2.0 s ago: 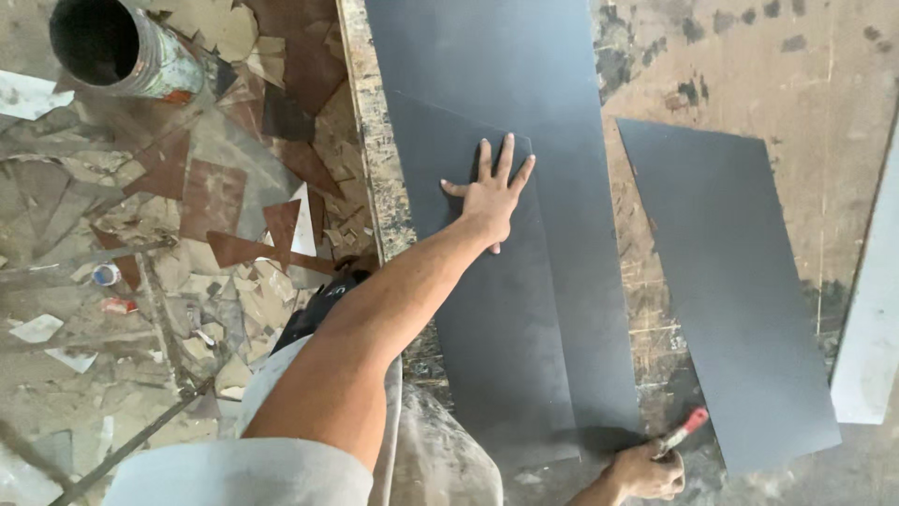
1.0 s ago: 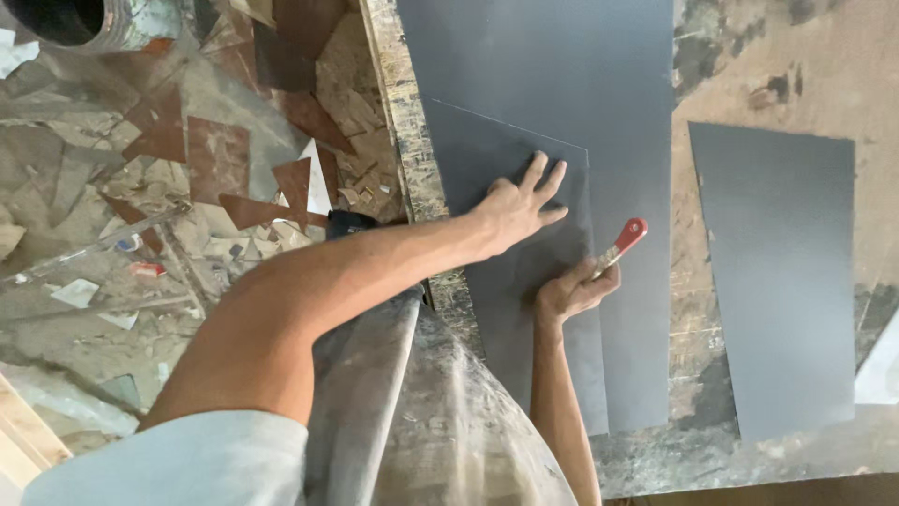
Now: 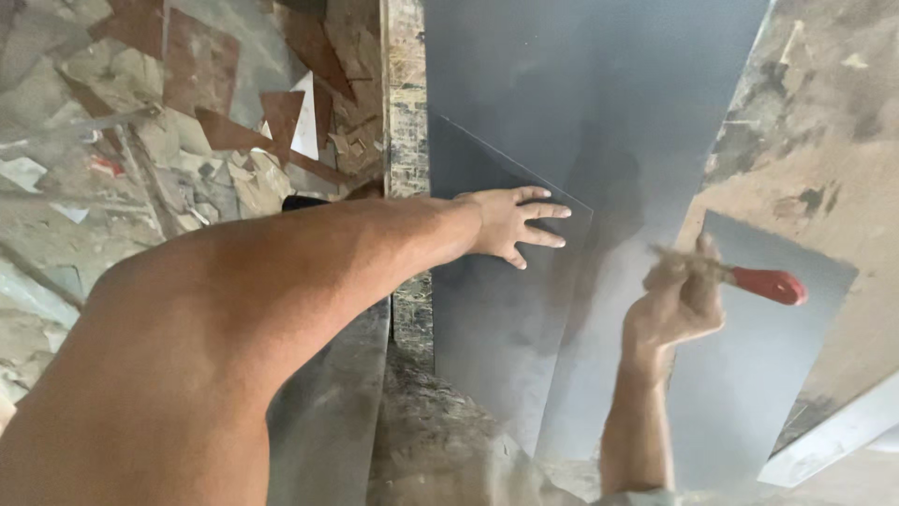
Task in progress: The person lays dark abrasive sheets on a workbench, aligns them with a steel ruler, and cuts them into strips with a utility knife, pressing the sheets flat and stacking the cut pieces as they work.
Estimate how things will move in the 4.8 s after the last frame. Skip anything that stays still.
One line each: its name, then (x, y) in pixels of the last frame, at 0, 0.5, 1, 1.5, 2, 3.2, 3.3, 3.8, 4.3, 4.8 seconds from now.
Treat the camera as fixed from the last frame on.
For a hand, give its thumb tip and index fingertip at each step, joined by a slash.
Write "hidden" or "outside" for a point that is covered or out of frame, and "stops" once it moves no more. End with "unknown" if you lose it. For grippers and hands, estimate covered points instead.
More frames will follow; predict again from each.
red utility knife with taped handle: (730, 275) (616, 138) (687, 190) (639, 187) (631, 174) (477, 102) (479, 102) (486, 106) (558, 170) (620, 208)
left hand: (477, 237)/(515, 270) (501, 253)/(525, 276) (509, 250)/(562, 254) (496, 231)/(549, 247) (467, 211)/(504, 169) (496, 228)/(510, 165) (497, 227)/(511, 164) (498, 229)/(515, 163) (486, 233)/(507, 165) (474, 240)/(506, 166)
right hand: (682, 258)/(687, 238) (585, 172)/(641, 119) (645, 184)/(717, 185) (625, 212)/(654, 198) (604, 173)/(635, 180) (480, 107)/(511, 107) (482, 114)/(514, 112) (484, 115)/(522, 117) (555, 180)/(587, 183) (617, 220)/(646, 225)

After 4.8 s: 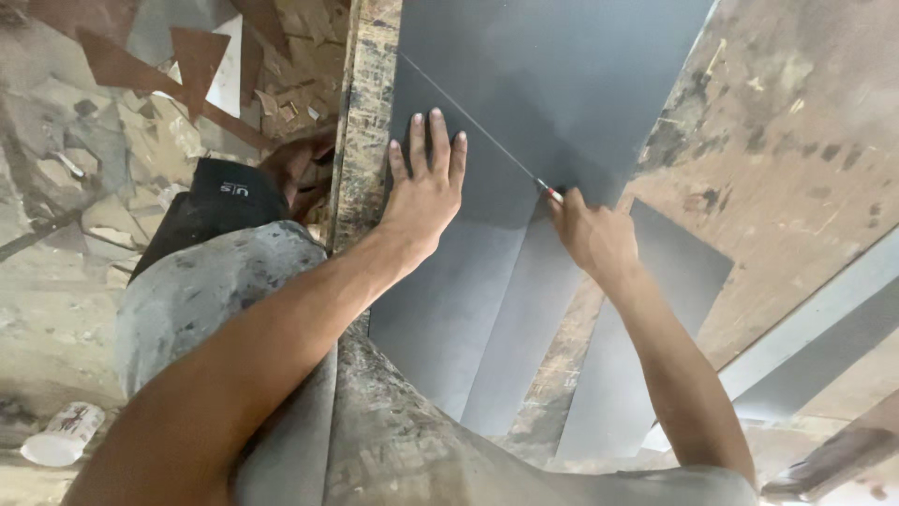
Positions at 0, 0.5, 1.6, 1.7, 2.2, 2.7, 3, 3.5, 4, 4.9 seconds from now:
red utility knife with taped handle: (555, 195) (468, 94) (519, 141) (479, 105) (440, 70) (424, 76) (512, 183) (562, 207) (461, 90) (429, 70)
left hand: (417, 211)/(457, 138) (424, 203)/(460, 130) (424, 217)/(450, 125) (423, 212)/(452, 125) (421, 203)/(455, 127) (423, 221)/(448, 136) (421, 233)/(439, 137) (422, 227)/(444, 133) (422, 209)/(454, 131) (426, 211)/(456, 135)
right hand: (552, 206)/(575, 213) (469, 105)/(500, 113) (516, 153)/(534, 165) (481, 118)/(503, 129) (440, 81)/(473, 95) (428, 88)/(457, 98) (514, 195)/(538, 211) (554, 209)/(571, 226) (459, 103)/(487, 116) (431, 83)/(462, 93)

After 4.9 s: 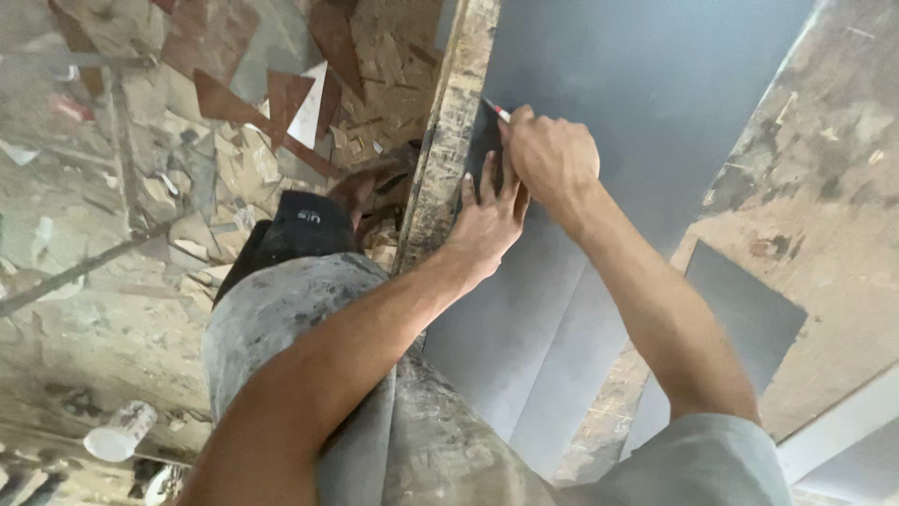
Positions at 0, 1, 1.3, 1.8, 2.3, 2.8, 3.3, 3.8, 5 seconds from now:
red utility knife with taped handle: (503, 115) (608, 193) (509, 116) (511, 118) (512, 122) (564, 184) (547, 162) (596, 233) (508, 295)
left hand: (486, 242)/(521, 174) (483, 251)/(520, 167) (482, 245)/(517, 170) (490, 238)/(522, 174) (488, 238)/(525, 171) (485, 242)/(528, 171) (484, 242)/(527, 172) (485, 259)/(517, 174) (503, 222)/(538, 122)
right hand: (504, 126)/(531, 136) (599, 199)/(617, 216) (512, 129)/(537, 142) (511, 128)/(541, 139) (515, 134)/(542, 142) (563, 194)/(590, 211) (544, 168)/(571, 180) (590, 241)/(616, 255) (488, 289)/(518, 293)

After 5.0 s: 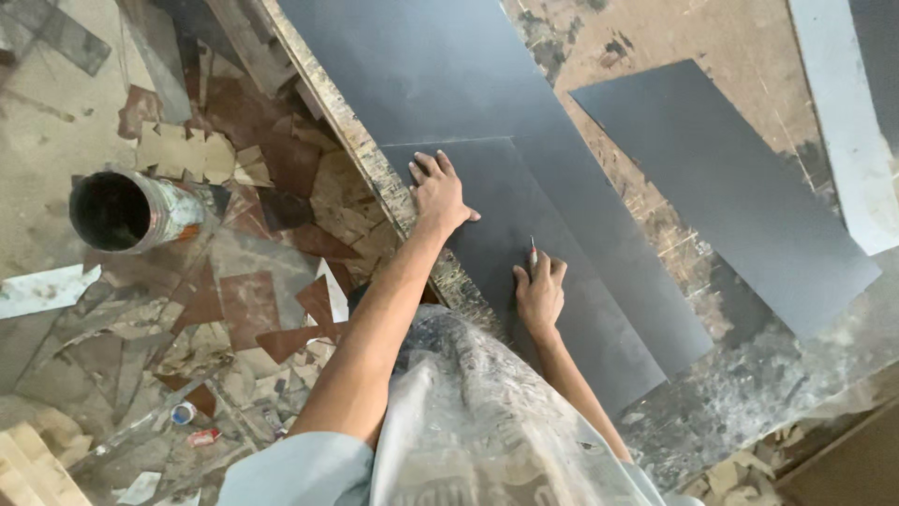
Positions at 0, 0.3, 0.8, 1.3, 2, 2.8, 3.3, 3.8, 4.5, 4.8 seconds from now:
red utility knife with taped handle: (534, 259) (542, 257) (556, 290) (530, 275) (460, 193) (460, 203) (456, 204) (453, 197) stops
long dark gray sheet: (414, 63) (414, 63) (414, 63) (414, 63) (414, 63) (384, 9) (379, 10) outside outside outside
left hand: (477, 217)/(434, 148) (472, 218)/(441, 146) (449, 216)/(460, 179) (421, 217)/(458, 185) (368, 137)/(371, 109) outside/(256, 30) outside/(254, 19) outside outside outside
right hand: (517, 268)/(539, 251) (524, 269)/(548, 253) (538, 295)/(562, 277) (517, 265)/(541, 262) (423, 178)/(469, 194) (421, 188)/(468, 205) (416, 188)/(464, 205) (402, 184)/(463, 200) stops

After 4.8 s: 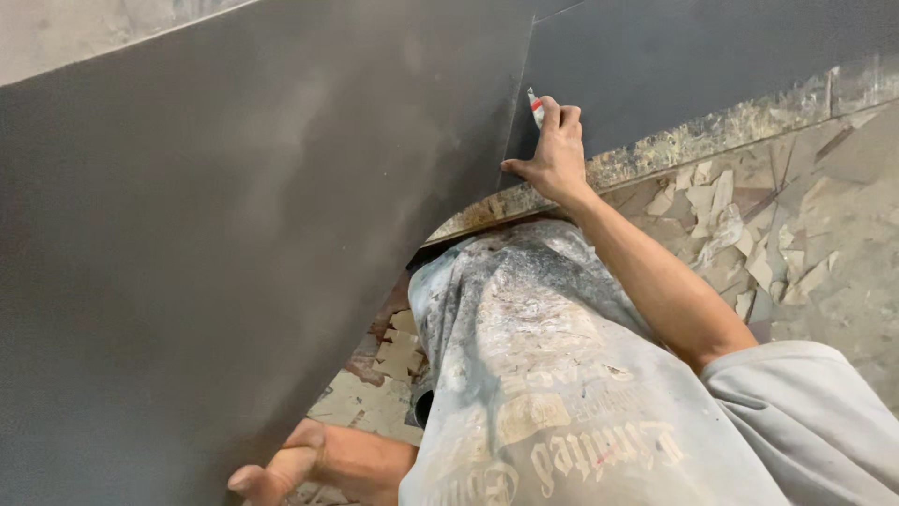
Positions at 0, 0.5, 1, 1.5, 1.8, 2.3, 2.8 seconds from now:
red utility knife with taped handle: (538, 111) (527, 107) (526, 105) (536, 99) (589, 110) (638, 166) (653, 166)
long dark gray sheet: (267, 197) (276, 218) (273, 154) (321, 134) (330, 137) (366, 114) (362, 97)
dark gray trapezoid sheet: (702, 59) (702, 59) (702, 59) (702, 59) (760, 13) (767, 50) (803, 40)
left hand: (250, 456)/(189, 469) (265, 491)/outside (145, 357)/(127, 331) (178, 255)/(185, 245) (199, 252)/(200, 261) (503, 201)/(498, 153) (532, 224)/(539, 172)
right hand: (506, 167)/(544, 99) (500, 164)/(534, 97) (504, 148)/(534, 93) (513, 135)/(543, 90) (577, 114)/(584, 98) (641, 156)/(652, 139) (655, 134)/(658, 131)

